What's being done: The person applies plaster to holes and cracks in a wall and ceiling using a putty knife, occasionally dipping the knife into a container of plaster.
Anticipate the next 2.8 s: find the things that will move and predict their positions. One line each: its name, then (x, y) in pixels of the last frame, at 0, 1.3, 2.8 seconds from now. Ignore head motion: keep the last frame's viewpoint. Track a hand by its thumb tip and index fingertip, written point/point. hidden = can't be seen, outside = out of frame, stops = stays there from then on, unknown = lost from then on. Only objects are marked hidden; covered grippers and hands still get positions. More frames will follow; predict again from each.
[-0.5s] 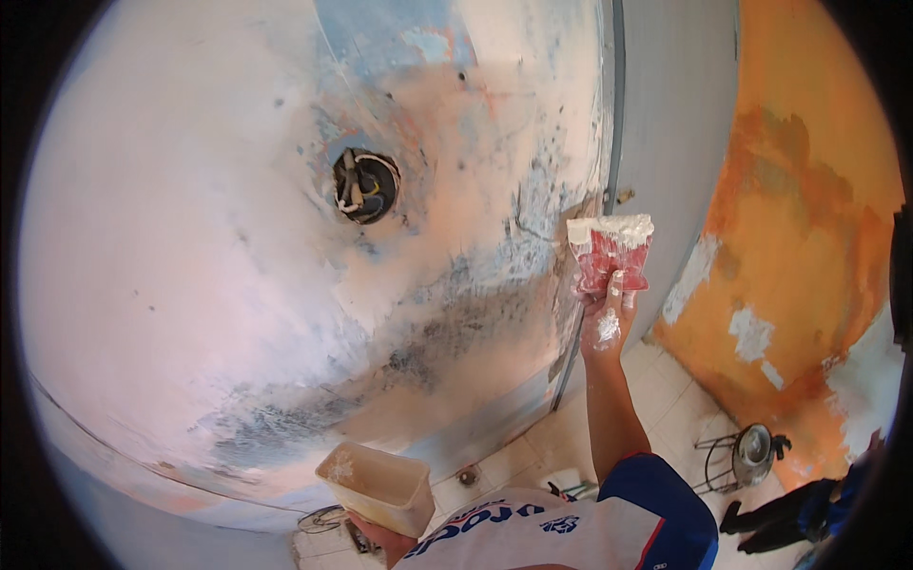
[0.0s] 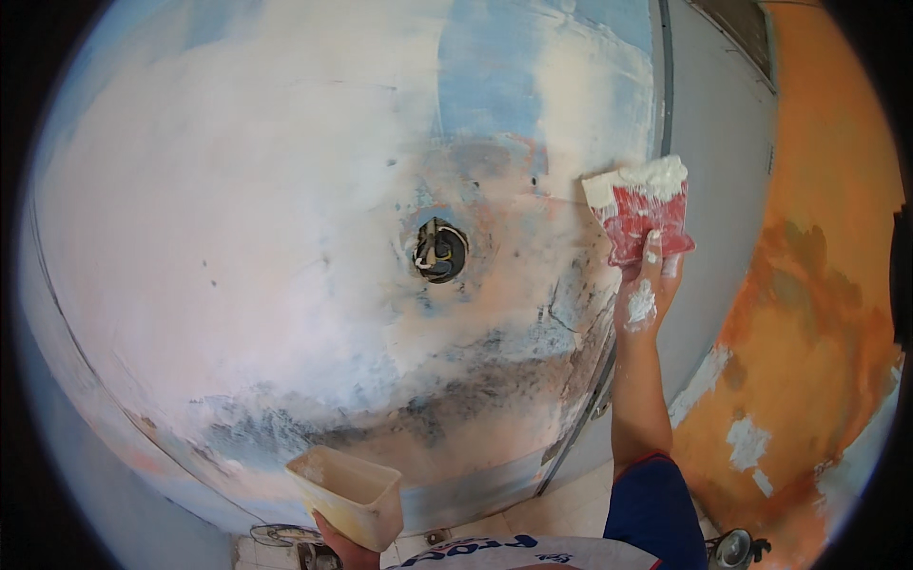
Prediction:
red putty knife: (641, 211) (570, 53) (541, 89)
cream plastic plaster container: (347, 494) (335, 524) (340, 519)
left hand: (312, 512)/(332, 486) (299, 532)/(326, 515) (308, 526)/(332, 509)
right hand: (658, 236)/(659, 218) (579, 94)/(570, 69) (546, 154)/(541, 128)

